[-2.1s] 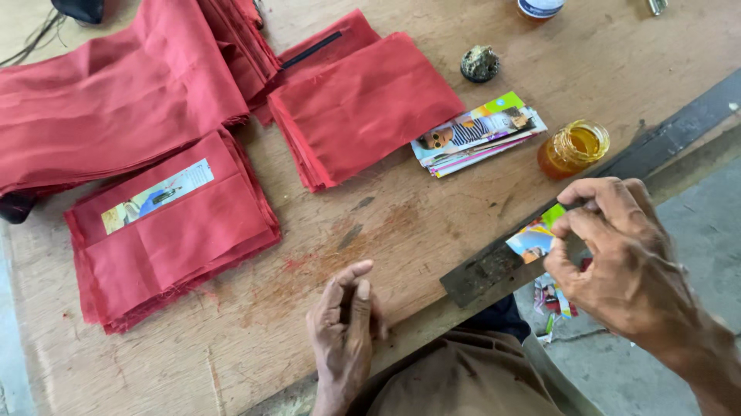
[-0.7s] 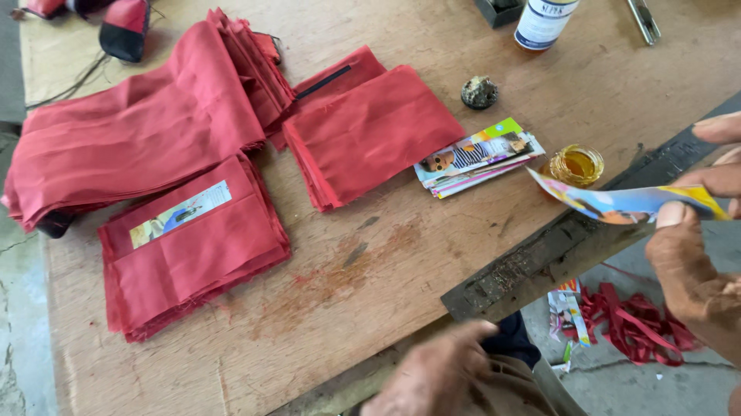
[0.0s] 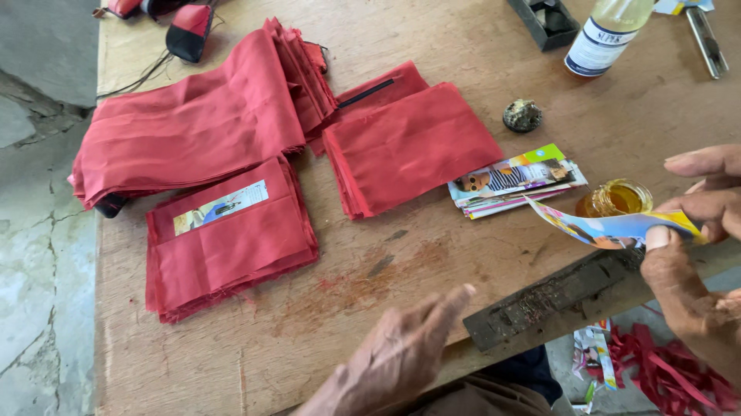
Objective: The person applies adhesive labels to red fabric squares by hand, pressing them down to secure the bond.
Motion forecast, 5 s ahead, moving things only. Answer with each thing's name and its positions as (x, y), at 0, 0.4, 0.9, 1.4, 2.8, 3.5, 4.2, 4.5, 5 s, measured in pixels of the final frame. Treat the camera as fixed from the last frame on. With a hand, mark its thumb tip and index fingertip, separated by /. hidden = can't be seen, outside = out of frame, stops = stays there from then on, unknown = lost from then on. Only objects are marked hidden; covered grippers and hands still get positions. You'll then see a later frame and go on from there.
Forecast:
colorful printed label strip: (614, 229) (594, 225) (583, 222) (561, 218) (568, 218) (539, 228) (527, 260) (522, 275) (421, 271)
red fabric square: (413, 146) (413, 146) (413, 146) (412, 143) (400, 297) (386, 290) stops
left hand: (444, 333)/(472, 289) (508, 386)/(543, 340) (335, 188)/(343, 168) (349, 165)/(319, 135) (345, 347)/(323, 315) (375, 258)/(380, 235) (428, 306)/(444, 307) (437, 339)/(423, 245) (364, 302)/(337, 266)
right hand: (653, 237)/(666, 236) (633, 231)/(647, 232) (622, 227)/(641, 221) (601, 222)/(618, 210) (613, 224)/(624, 213) (575, 231)/(591, 230) (570, 248)/(569, 240) (599, 249)/(587, 238) (476, 259)/(475, 252)

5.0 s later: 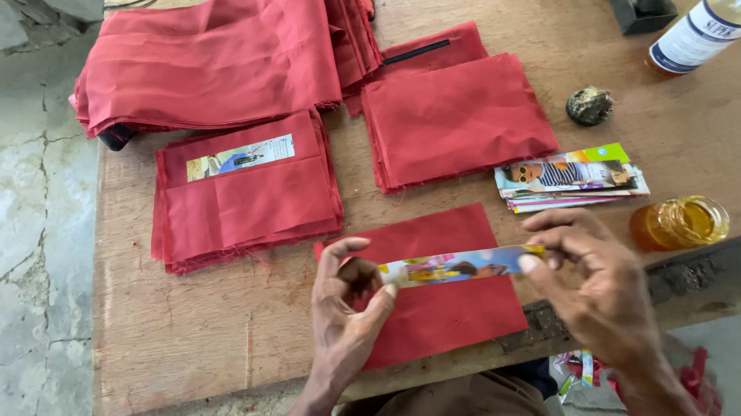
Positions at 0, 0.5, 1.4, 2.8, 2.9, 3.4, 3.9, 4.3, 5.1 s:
colorful printed label strip: (461, 266) (405, 251) stops
left hand: (391, 289)/(366, 245) (355, 269)/(320, 239) (357, 273)/(325, 237) (292, 271)/(247, 248) (315, 263)/(250, 245) (342, 270)/(263, 239) (341, 272)/(267, 238) (341, 274)/(269, 241) (364, 260)/(303, 224)
right hand: (526, 261)/(524, 253) (457, 242)/(467, 236) (455, 240)/(467, 234) (503, 234)/(513, 194) (506, 236)/(520, 194) (482, 257)/(489, 208) (483, 251)/(490, 203) (485, 246)/(493, 204) (427, 282)/(437, 219)

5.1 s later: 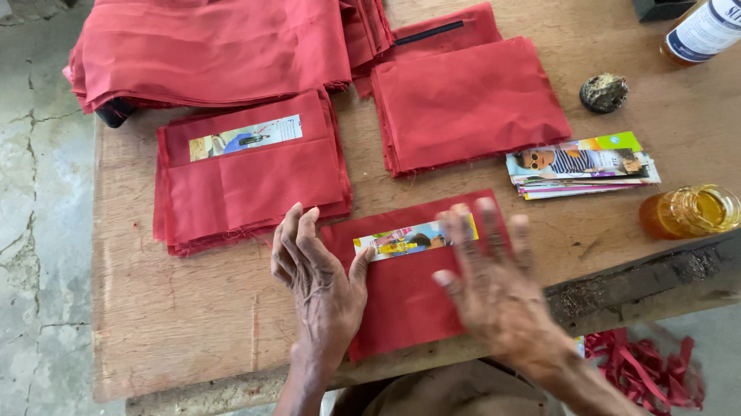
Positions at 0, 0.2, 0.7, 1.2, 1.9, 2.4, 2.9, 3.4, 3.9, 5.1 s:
red fabric square: (419, 275) (419, 275) (419, 275) (419, 275) (419, 275) (419, 275) (419, 275) (428, 281) stops
stack of labeled red fabric squares: (251, 170) (251, 170) (251, 170) (251, 170) (251, 170) (251, 170) (251, 170) (251, 170) (296, 203) (290, 178)
left hand: (372, 251)/(312, 211) (352, 242)/(308, 210) (409, 285)/(375, 232) (386, 289)/(352, 244) (381, 283)/(336, 236) (333, 264)/(300, 229) (340, 247)/(313, 214) (336, 243)/(310, 210) (338, 264)/(287, 211) (223, 177)/(180, 172)
right hand: (439, 276)/(452, 211) (508, 257)/(525, 197) (485, 267)/(511, 203) (420, 275)/(422, 218) (483, 262)/(490, 205) (487, 262)/(515, 196) (453, 249)/(470, 170) (447, 258)/(464, 167) (411, 266)/(390, 169) (428, 231)/(400, 171)

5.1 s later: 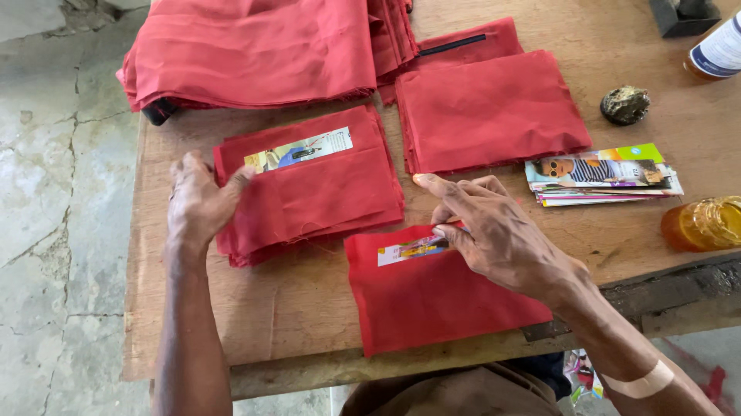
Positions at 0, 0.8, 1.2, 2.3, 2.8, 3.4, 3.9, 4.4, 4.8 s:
colorful printed label strip: (428, 245) (472, 223) (457, 217) (480, 200) (484, 211) (549, 173) (514, 265) (469, 219) (506, 175)
red fabric square: (443, 284) (475, 250) (474, 269) (500, 222) (536, 249) (569, 204) (522, 266) (462, 259) (510, 208)
left hand: (247, 179)/(207, 173) (427, 221)/(398, 125) (421, 229)/(398, 110) (385, 283)/(320, 127) (490, 225)/(461, 94) (428, 214)/(424, 157) (463, 240)/(483, 207) (388, 210)/(399, 194) (364, 246)/(306, 132)
right hand: (444, 233)/(418, 174) (472, 221)/(477, 113) (432, 249)/(416, 106) (577, 142)/(663, 21) (526, 202)/(593, 90) (672, 148)/(712, 78) (470, 268)/(486, 100) (472, 233)/(485, 114) (614, 149)/(714, 37)

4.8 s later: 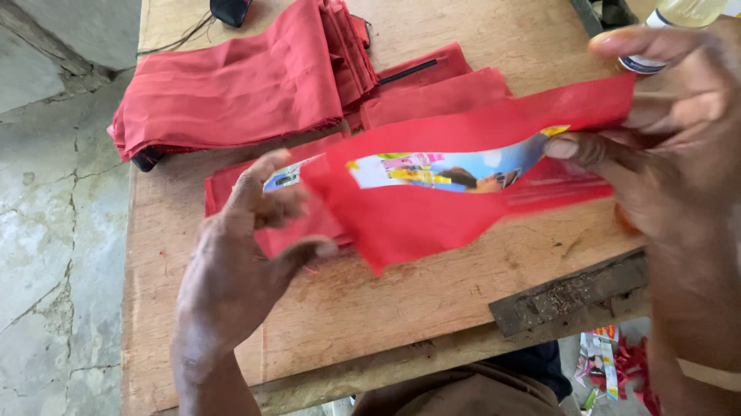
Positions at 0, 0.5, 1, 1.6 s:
colorful printed label strip: (457, 172) (461, 205) (464, 231) (286, 170)
red fabric square: (457, 198) (490, 202) (476, 251) (297, 200)
left hand: (340, 248)/(281, 152) (469, 219)/(465, 110) (392, 265)/(384, 212) (236, 192)/(192, 161)
right hand: (539, 140)/(598, 42) (510, 216)/(532, 122) (547, 205)/(540, 145) (344, 151)/(358, 102)

